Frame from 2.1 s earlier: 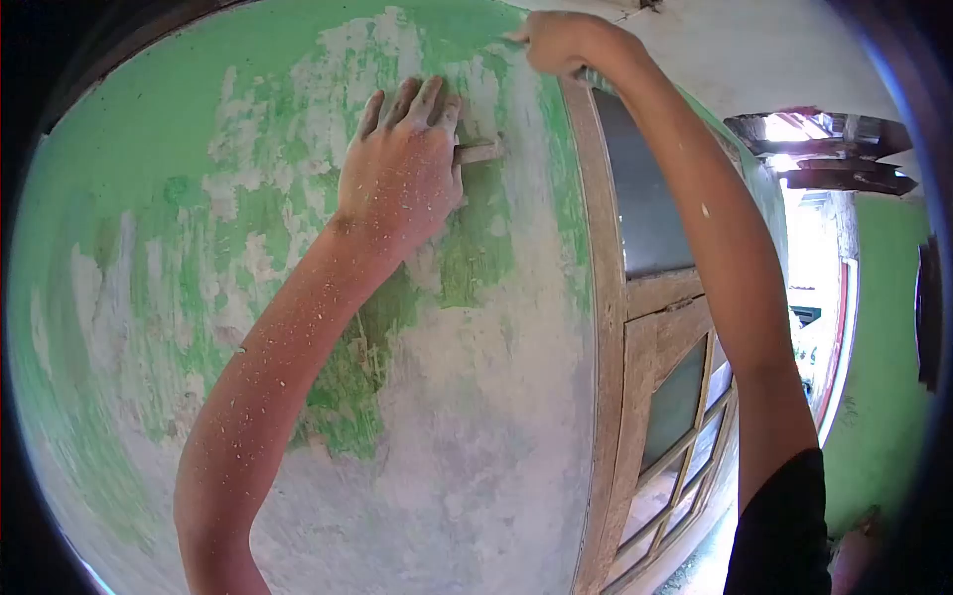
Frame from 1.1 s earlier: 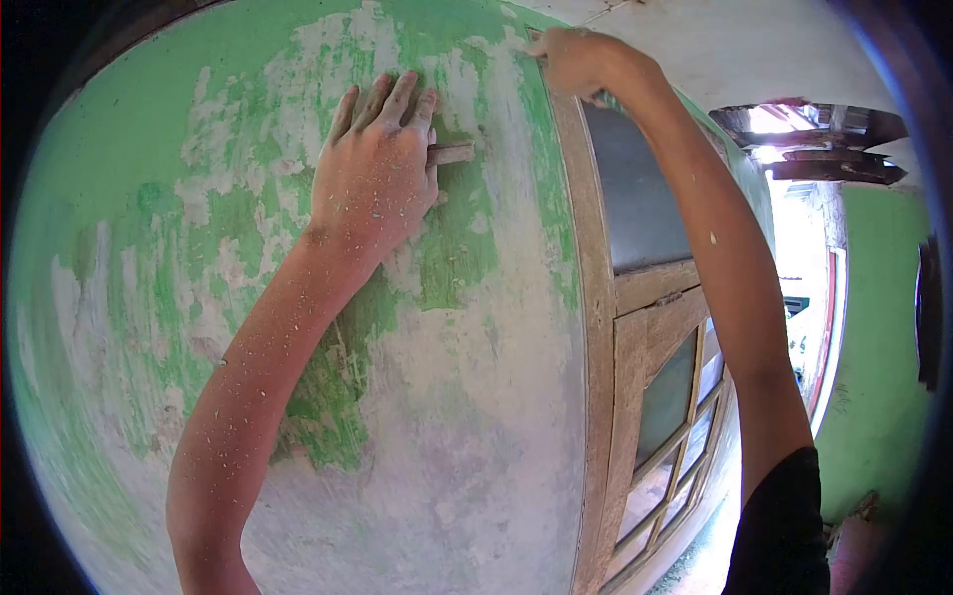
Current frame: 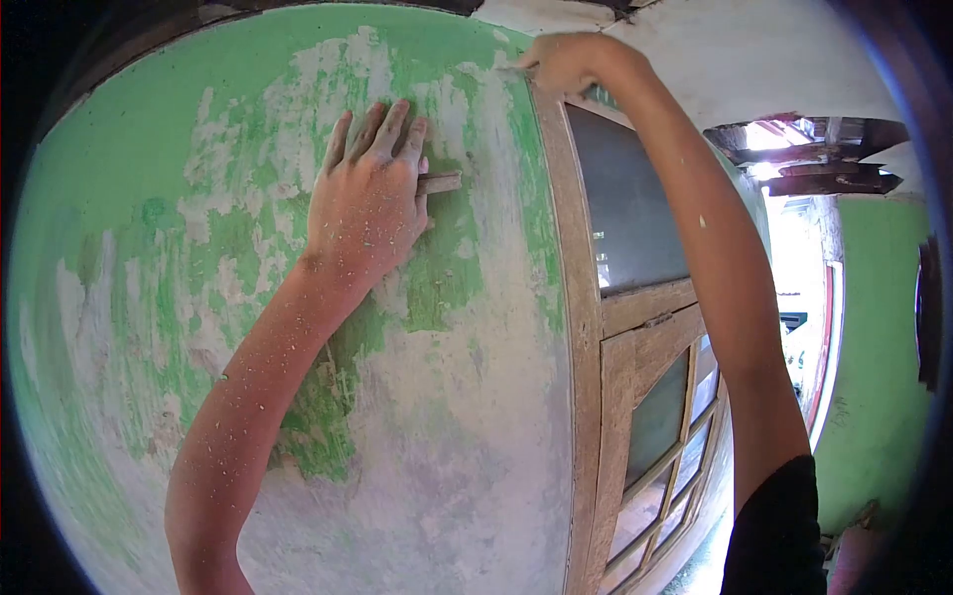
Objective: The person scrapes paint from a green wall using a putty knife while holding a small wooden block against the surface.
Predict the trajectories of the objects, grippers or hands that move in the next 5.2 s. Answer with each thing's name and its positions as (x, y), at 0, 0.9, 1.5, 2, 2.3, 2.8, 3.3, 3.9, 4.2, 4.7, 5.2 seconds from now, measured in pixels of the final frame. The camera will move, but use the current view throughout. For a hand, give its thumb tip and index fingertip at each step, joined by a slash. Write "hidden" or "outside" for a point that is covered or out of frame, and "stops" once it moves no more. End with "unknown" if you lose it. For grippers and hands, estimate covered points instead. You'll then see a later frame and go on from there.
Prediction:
putty knife with black and yellow handle: (542, 71) (538, 75) (536, 74) (599, 263) (616, 338) (630, 450) (632, 530) (560, 347) (563, 338) (568, 334) (578, 335)
small wooden block: (439, 183) (440, 186) (436, 183) (434, 181) (431, 181) (425, 195) (425, 193) (527, 363) (533, 351) (539, 345) (546, 351)
right hand: (554, 83)/(551, 90) (541, 88)/(534, 85) (544, 75)/(505, 59) (599, 275)/(547, 227) outside/(629, 590) outside (642, 553)/(623, 504) (558, 367)/(551, 309) (566, 356)/(553, 297) (604, 359)/(568, 315) (613, 345)/(575, 316)

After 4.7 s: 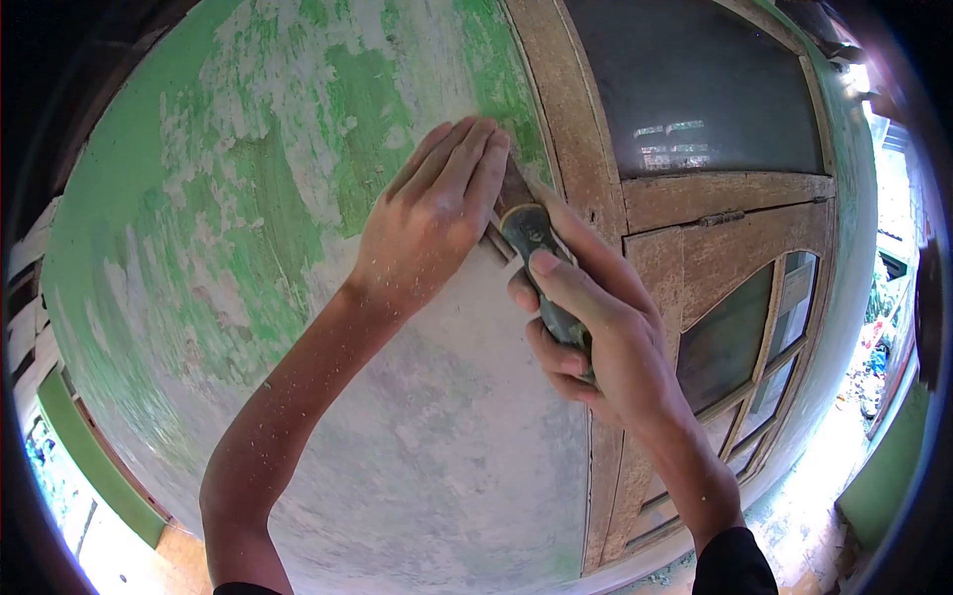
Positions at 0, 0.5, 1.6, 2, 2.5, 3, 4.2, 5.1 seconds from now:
putty knife with black and yellow handle: (527, 228) (541, 229) (545, 221) (553, 236) (558, 215) (574, 370) (475, 186) (451, 139)
small wooden block: (499, 242) (508, 250) (516, 239) (523, 254) (527, 232) (518, 420) (393, 437) (395, 440)
left hand: (469, 190)/(502, 133) (477, 188)/(498, 143) (473, 179)/(510, 125) (481, 193)/(518, 139) (482, 176)/(519, 123) (480, 369)/(528, 308) (364, 417)/(371, 347) (371, 410)/(373, 349)
right hand: (546, 269)/(534, 200) (565, 248)/(537, 202) (573, 237)/(544, 191) (577, 257)/(551, 212) unknown

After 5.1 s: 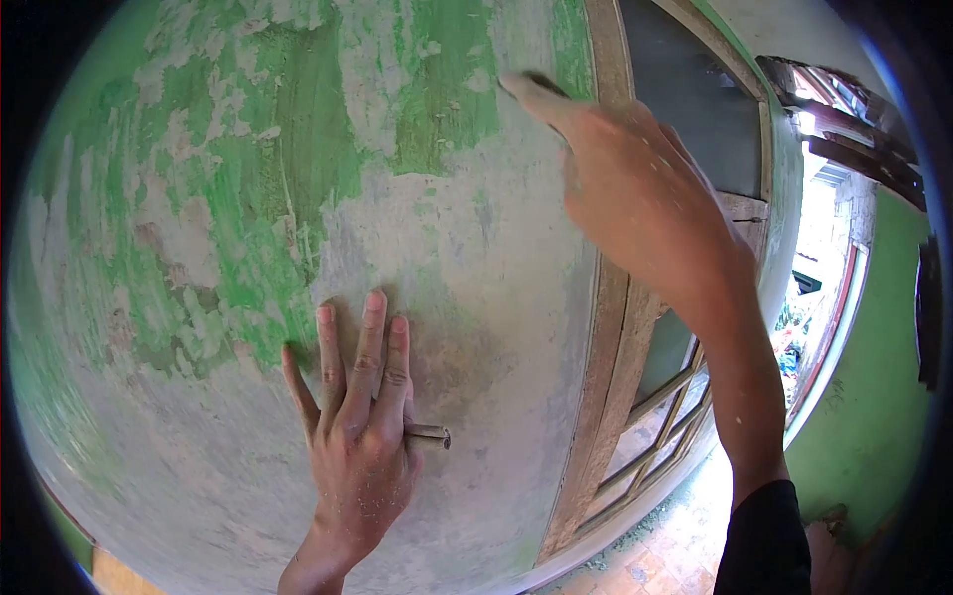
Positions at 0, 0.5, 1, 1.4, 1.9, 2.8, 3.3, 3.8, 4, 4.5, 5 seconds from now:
putty knife with black and yellow handle: (554, 101) (545, 97) (538, 96) (541, 88) (558, 94) (550, 80) (549, 74) (529, 36) (535, 69) (542, 64) (538, 51)
small wooden block: (426, 436) (430, 436) (425, 444) (422, 448) (423, 449) (425, 450) (425, 451) (421, 448) (419, 449) stops
right hand: (583, 163)/(571, 143) (571, 175)/(559, 138) (564, 156)/(548, 117) (596, 154)/(533, 81) (607, 150)/(543, 81) (573, 148)/(557, 114) (592, 143)/(539, 74) (589, 94)/(535, 28) (588, 122)/(527, 47) (592, 110)/(528, 37) (584, 101)/(530, 31)

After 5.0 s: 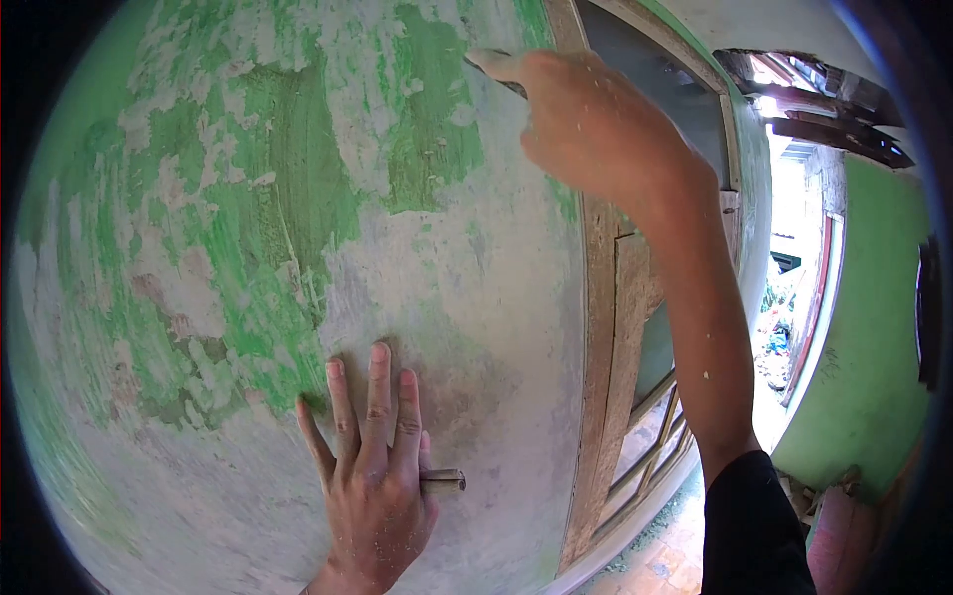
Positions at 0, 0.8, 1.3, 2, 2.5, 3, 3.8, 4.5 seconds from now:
putty knife with black and yellow handle: (514, 82) (510, 63) (518, 50) (522, 95) (519, 71) (512, 67) (511, 57) (509, 57)
right hand: (560, 126)/(504, 62) (560, 102)/(500, 47) (563, 97)/(496, 47) (549, 97)/(469, 39) (565, 94)/(482, 36) (560, 92)/(479, 35) (555, 72)/(465, 21) (560, 84)/(476, 33)

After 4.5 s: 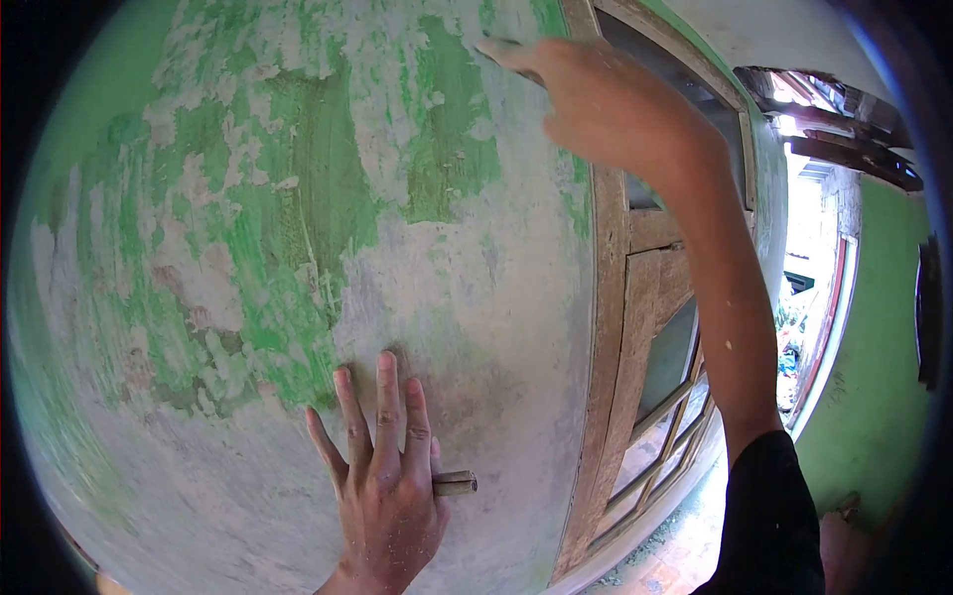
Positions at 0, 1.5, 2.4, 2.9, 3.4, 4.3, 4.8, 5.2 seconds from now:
putty knife with black and yellow handle: (530, 73) (524, 84) (613, 530) (610, 586) (541, 590) (478, 383) (471, 352) (480, 355)
small wooden block: (454, 482) (465, 483) (459, 537) (469, 565) outside (448, 404) (445, 373) (459, 382)
left hand: (416, 458)/(407, 388) (435, 462)/(414, 400) (438, 520)/(416, 471) (458, 531)/(437, 489) outside/(504, 563) (406, 346)/(445, 281) (398, 304)/(444, 233) (410, 304)/(455, 241)
right hand: (578, 102)/(499, 47) (569, 91)/(489, 41) outside (613, 591)/(602, 584) outside/(517, 566) (501, 431)/(498, 309) (483, 405)/(474, 304) (506, 406)/(486, 304)

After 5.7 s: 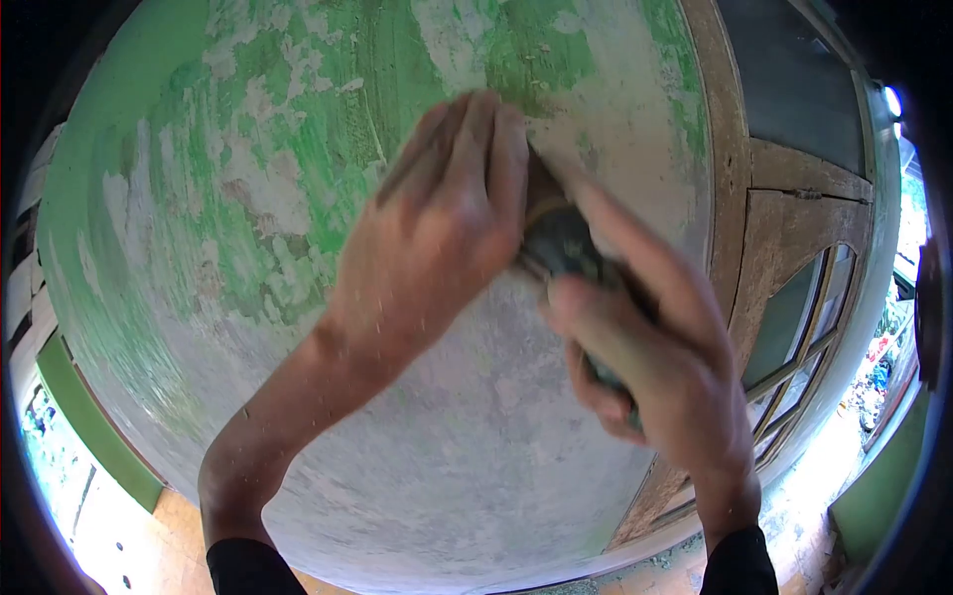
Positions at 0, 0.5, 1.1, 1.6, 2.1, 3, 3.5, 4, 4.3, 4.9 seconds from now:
putty knife with black and yellow handle: (557, 235) (563, 248) (553, 201) (547, 284) (540, 270) (529, 224) (538, 243) (554, 239) (554, 243) (551, 248)
small wooden block: (530, 272) (536, 285) (523, 233) (491, 318) (497, 289) (480, 235) (490, 246) (505, 243) (508, 250) (508, 261)
left hand: (477, 178)/(522, 103) (476, 193)/(521, 116) (456, 150)/(505, 76) (449, 249)/(486, 160) (469, 194)/(510, 127) (461, 164)/(495, 102) (466, 179)/(505, 123) (480, 178)/(512, 120) (479, 175)/(511, 113) (479, 180)/(508, 126)
right hand: (573, 291)/(571, 178) (591, 310)/(577, 199) (561, 274)/(555, 172) (599, 293)/(532, 227) (590, 273)/(529, 211) (573, 206)/(495, 172) (583, 234)/(509, 183) (599, 230)/(526, 188) (603, 231)/(527, 188) (596, 227)/(526, 178)

